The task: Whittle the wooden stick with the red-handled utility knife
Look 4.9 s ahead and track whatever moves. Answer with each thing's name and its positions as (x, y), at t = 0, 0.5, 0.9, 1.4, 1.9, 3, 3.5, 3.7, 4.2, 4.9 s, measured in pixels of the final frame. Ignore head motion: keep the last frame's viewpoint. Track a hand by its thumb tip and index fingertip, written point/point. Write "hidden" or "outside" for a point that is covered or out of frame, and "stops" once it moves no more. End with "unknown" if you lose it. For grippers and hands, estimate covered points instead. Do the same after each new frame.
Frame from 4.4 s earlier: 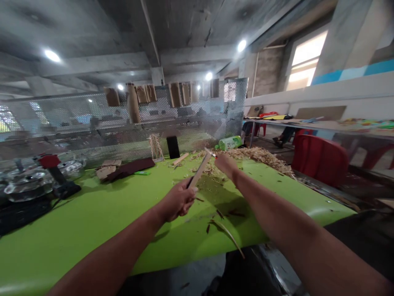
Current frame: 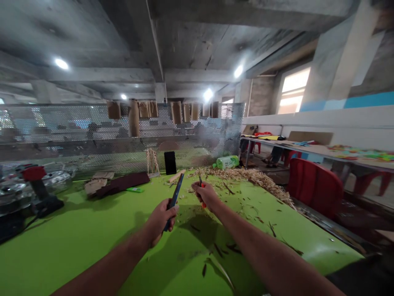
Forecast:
flat wooden stick with a dark blue side: (174, 201) (174, 199) (174, 199) (176, 199) (188, 205) (175, 207) (174, 206) (178, 209) (172, 205) (186, 213)
red-handled utility knife: (202, 188) (197, 188) (186, 199) (188, 197) (212, 179) (197, 187) (187, 199) (194, 191) (194, 190) (206, 181)
left hand: (180, 207)/(178, 205) (176, 202)/(177, 203) (179, 205)/(179, 201) (180, 203)/(180, 203) (188, 212)/(188, 209) (183, 209)/(181, 204) (183, 203)/(180, 203) (186, 209)/(186, 204) (179, 203)/(179, 199) (194, 215)/(193, 209)
right hand: (192, 186)/(194, 188) (189, 189)/(190, 191) (188, 201)/(186, 202) (190, 197)/(189, 199) (213, 184)/(211, 185) (194, 190)/(193, 192) (188, 199)/(187, 201) (198, 190)/(197, 192) (194, 193)/(192, 193) (207, 185)/(206, 186)

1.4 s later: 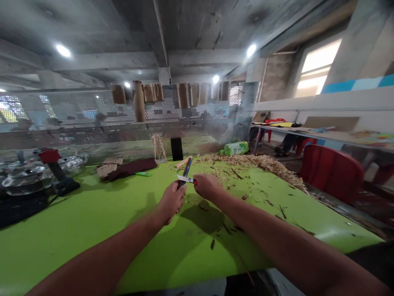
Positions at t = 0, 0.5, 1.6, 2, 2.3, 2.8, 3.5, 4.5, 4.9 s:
flat wooden stick with a dark blue side: (183, 182) (195, 187) (182, 189) (182, 188) (185, 190) (179, 188) (194, 194) (185, 190) (183, 191)
red-handled utility knife: (195, 181) (219, 164) (204, 172) (194, 183) (200, 175) (201, 174) (213, 166) (200, 173) (212, 166)
left hand: (187, 186)/(187, 186) (196, 193)/(196, 191) (190, 190)/(188, 186) (190, 185)/(187, 186) (194, 191)/(193, 187) (187, 185)/(186, 182) (202, 196)/(201, 191) (197, 191)/(197, 189) (191, 186)/(191, 181)
right hand: (196, 181)/(196, 183) (220, 169)/(218, 170) (200, 174)/(200, 176) (195, 182)/(194, 184) (205, 175)/(204, 176) (200, 177)/(199, 177) (214, 170)/(212, 171) (207, 172)/(206, 174) (211, 169)/(210, 170)

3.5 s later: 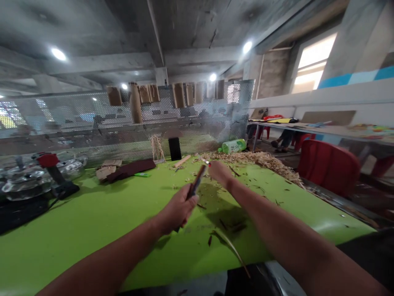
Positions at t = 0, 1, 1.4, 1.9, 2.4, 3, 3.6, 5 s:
flat wooden stick with a dark blue side: (192, 193) (184, 190) (182, 190) (182, 189) (200, 198) (184, 189) stops
red-handled utility knife: (211, 165) (199, 172) (210, 165) (197, 174) (221, 161) (199, 173) (214, 163) (200, 171)
left hand: (199, 195)/(199, 190) (195, 190)/(195, 188) (189, 186)/(190, 181) (191, 186)/(190, 186) (202, 196)/(202, 190) (192, 187)/(192, 183) (190, 186)/(190, 180) (192, 187)/(191, 184)
right hand: (212, 169)/(211, 170) (205, 171)/(205, 173) (210, 167)/(208, 169) (199, 176)/(199, 178) (219, 166)/(218, 167) (201, 173)/(200, 175) (216, 165)/(214, 166) (200, 173)/(199, 175)

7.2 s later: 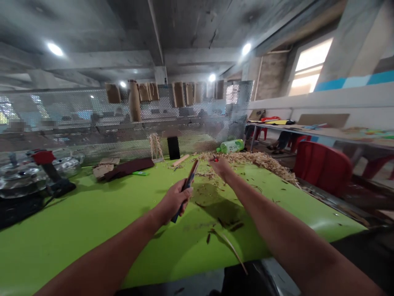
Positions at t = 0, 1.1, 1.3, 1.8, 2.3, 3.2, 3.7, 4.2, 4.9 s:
flat wooden stick with a dark blue side: (185, 189) (166, 168) (169, 172) (180, 178) (183, 178) (185, 180) (186, 181) (188, 187) (181, 179)
red-handled utility knife: (215, 160) (191, 182) (197, 171) (188, 181) (192, 178) (197, 170) (199, 169) (196, 172) (191, 177)
left hand: (195, 189)/(195, 184) (172, 169)/(174, 173) (172, 174)/(175, 173) (186, 184)/(182, 184) (188, 184)/(187, 183) (191, 183)/(190, 184) (192, 184)/(191, 184) (192, 192)/(192, 191) (187, 183)/(184, 183)
right hand: (210, 159)/(209, 163) (181, 184)/(184, 188) (186, 174)/(191, 179) (192, 183)/(190, 184) (194, 177)/(195, 179) (199, 170)/(200, 172) (200, 168)/(202, 169) unknown

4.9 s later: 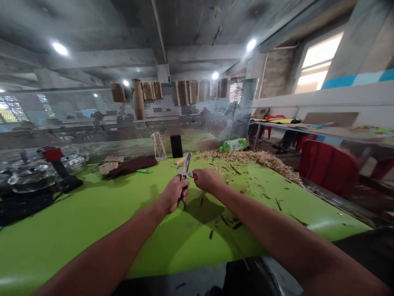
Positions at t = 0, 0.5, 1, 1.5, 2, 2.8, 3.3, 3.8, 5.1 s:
flat wooden stick with a dark blue side: (184, 177) (185, 177) (202, 186) (194, 184) (185, 186) (185, 186) (186, 185) (191, 198) (199, 195)
red-handled utility knife: (194, 175) (194, 176) (235, 158) (214, 167) (202, 168) (199, 171) (200, 167) (237, 156) (221, 162)
left hand: (190, 182)/(187, 181) (190, 183)/(189, 181) (204, 193)/(205, 190) (198, 191)/(198, 190) (193, 183)/(191, 183) (193, 183)/(192, 185) (192, 182)/(193, 184) (196, 188)/(196, 187) (202, 191)/(203, 186)
right hand: (196, 177)/(195, 178) (196, 175)/(197, 178) (232, 162)/(232, 163) (207, 167)/(199, 160) (200, 170)/(199, 171) (201, 172)/(202, 174) (201, 167)/(203, 168) (231, 160)/(232, 163) (220, 167)/(219, 167)

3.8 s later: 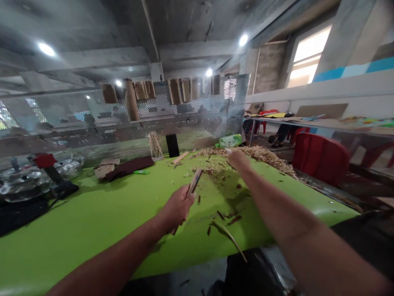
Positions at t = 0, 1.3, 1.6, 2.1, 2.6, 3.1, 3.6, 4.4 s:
flat wooden stick with a dark blue side: (188, 197) (195, 194) (180, 187) (180, 186) (193, 193) (181, 187) (192, 191) (180, 183)
red-handled utility knife: (232, 154) (217, 160) (212, 158) (193, 171) (196, 169) (200, 167) (213, 160) (192, 173)
left hand: (192, 187)/(193, 186) (198, 189)/(199, 184) (187, 181)/(188, 180) (187, 182)/(187, 184) (195, 188)/(196, 182) (187, 182)/(188, 182) (196, 188)/(195, 182) (186, 182)/(185, 184)
right hand: (226, 158)/(228, 161) (216, 165)/(216, 165) (214, 162)/(212, 162) (196, 173)/(196, 174) unknown

